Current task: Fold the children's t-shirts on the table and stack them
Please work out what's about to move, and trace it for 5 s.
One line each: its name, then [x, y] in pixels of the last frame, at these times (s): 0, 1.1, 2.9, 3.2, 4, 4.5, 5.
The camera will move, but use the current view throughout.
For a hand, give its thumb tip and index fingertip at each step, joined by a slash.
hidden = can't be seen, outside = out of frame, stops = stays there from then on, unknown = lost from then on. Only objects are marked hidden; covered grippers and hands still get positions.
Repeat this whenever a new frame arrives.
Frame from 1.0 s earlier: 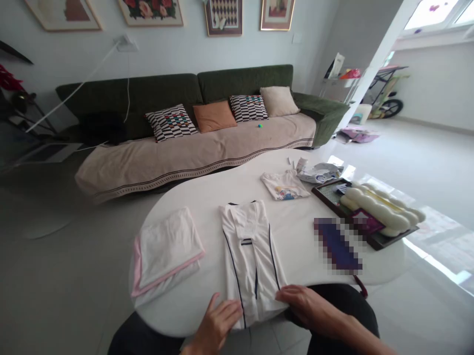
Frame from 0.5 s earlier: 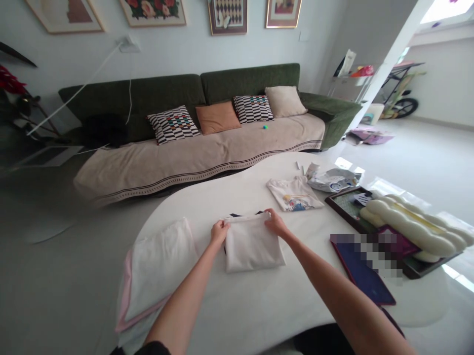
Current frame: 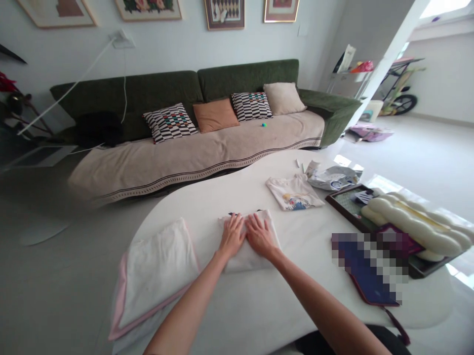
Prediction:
white t-shirt with navy trim: [250, 242] [250, 300] [286, 187] [293, 189] [293, 194] [296, 198] [296, 198]
left hand: [244, 231]/[244, 218] [219, 280]/[226, 269] [273, 190]/[274, 189] [287, 200]/[281, 198] [285, 209]/[280, 205] [274, 233]/[270, 222] [168, 294]/[171, 282]
right hand: [249, 231]/[246, 219] [249, 308]/[233, 277] [304, 186]/[301, 180] [307, 195]/[305, 188] [313, 209]/[300, 197] [293, 212]/[293, 200] [261, 273]/[256, 262]

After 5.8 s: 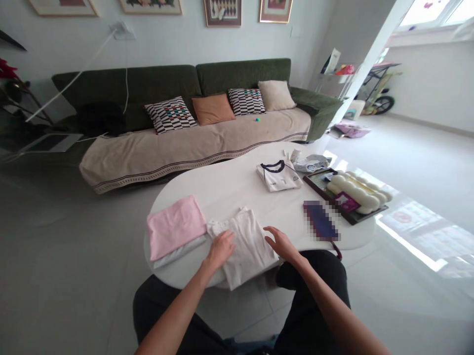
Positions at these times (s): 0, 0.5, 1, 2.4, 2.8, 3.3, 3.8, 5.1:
white t-shirt with pink print: [244, 247] [246, 253] [242, 248] [252, 266] [236, 147] [244, 213] [251, 228] [251, 229]
left hand: [234, 248]/[236, 238] [223, 236]/[231, 231] [230, 260]/[236, 265] [127, 180]/[116, 184] [142, 124]/[129, 119] [200, 259]/[211, 256] [216, 283]/[226, 274] [204, 196]/[203, 189]
right hand: [267, 238]/[262, 230] [248, 223]/[241, 221] [257, 251]/[249, 246] [335, 172]/[332, 173] [330, 105]/[325, 103] [298, 239]/[289, 237] [305, 247]/[299, 244] [260, 177]/[259, 176]

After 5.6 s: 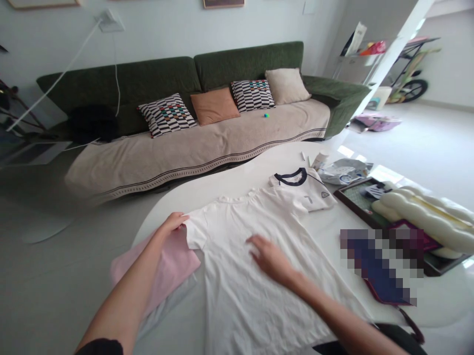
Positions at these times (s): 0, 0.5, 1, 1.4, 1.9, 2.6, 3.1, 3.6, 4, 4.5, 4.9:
white t-shirt with pink print: [263, 274] [270, 272] [283, 267] [286, 264] [286, 267] [258, 275] [255, 278] [251, 282] [256, 289] [251, 288] [249, 286]
left hand: [190, 217]/[187, 221] [186, 220]/[185, 223] [208, 200]/[206, 206] [238, 198]/[242, 202] [246, 225]/[243, 215] [237, 247]/[231, 228] [248, 229]/[246, 221] [238, 221]/[237, 219] [230, 221]/[233, 212] [221, 211]/[221, 213] [218, 212]/[221, 215]
right hand: [258, 249]/[253, 241] outside [293, 336]/[285, 324] [295, 328]/[296, 333] [289, 326]/[277, 304] [282, 273]/[279, 255] unknown

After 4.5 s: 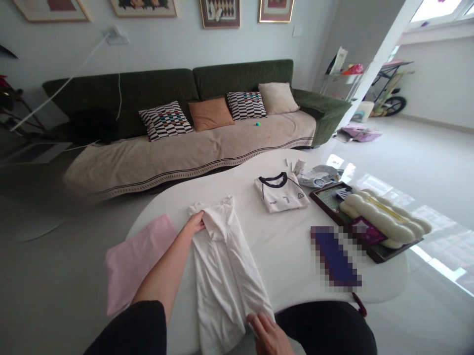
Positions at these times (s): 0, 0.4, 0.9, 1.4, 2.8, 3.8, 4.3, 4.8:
white t-shirt with pink print: [228, 273] [226, 270] [227, 260] [226, 257] [227, 275] [224, 291] [224, 310] [219, 323]
left hand: [208, 208]/[208, 210] [205, 209]/[208, 212] [217, 218]/[215, 225] [216, 219]/[216, 222] [214, 275]/[214, 265] outside outside unknown
right hand: [263, 335]/[247, 322] [259, 286]/[256, 293] [233, 201]/[226, 199] [234, 197]/[233, 198] [273, 310]/[273, 313] outside outside/[271, 340] outside

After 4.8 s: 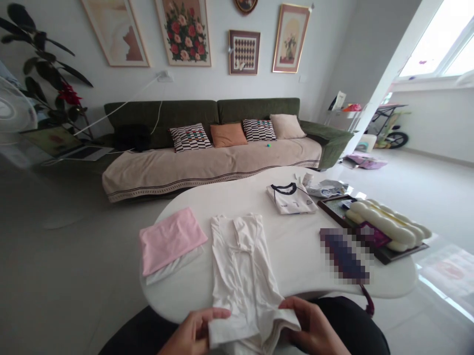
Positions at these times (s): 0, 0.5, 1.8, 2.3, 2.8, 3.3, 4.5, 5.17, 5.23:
white t-shirt with pink print: [244, 278] [242, 246] [241, 266] [242, 274] [244, 275] [245, 276] [244, 197] [259, 245] [259, 245]
right hand: [286, 335]/[278, 316] [252, 227]/[252, 228] [245, 261]/[244, 244] [247, 271]/[245, 253] [302, 308]/[275, 276] [292, 297]/[266, 275] [269, 224]/[254, 199] [285, 268]/[286, 265] [282, 266]/[284, 264]

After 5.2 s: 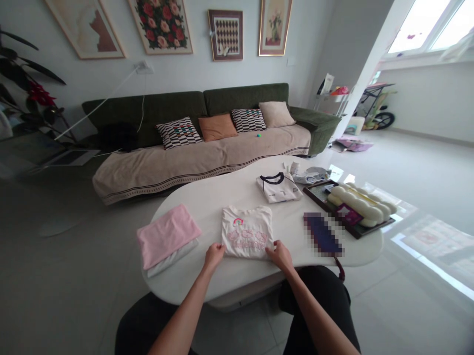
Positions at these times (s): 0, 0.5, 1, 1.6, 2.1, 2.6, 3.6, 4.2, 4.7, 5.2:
white t-shirt with pink print: [247, 233] [251, 241] [264, 233] [283, 167] [280, 182] stops
pink t-shirt: [168, 236] [168, 236] [168, 236] [168, 236] [168, 236] [167, 235] [243, 248] [244, 251] [242, 250] [238, 233]
left hand: [223, 246]/[222, 248] [229, 256]/[227, 259] [239, 234]/[240, 231] [268, 175]/[267, 172] [272, 195]/[268, 192] [202, 232]/[202, 225] [227, 239]/[229, 230] [223, 222]/[231, 220] [209, 251]/[211, 257] [162, 224]/[161, 230]
right hand: [269, 248]/[271, 246] [274, 251]/[278, 256] [289, 233]/[286, 233] [303, 168]/[303, 168] [300, 190]/[300, 187] [283, 208]/[276, 201] [269, 237]/[263, 228] [260, 222]/[254, 219] [274, 240]/[270, 245] [299, 216]/[299, 219]

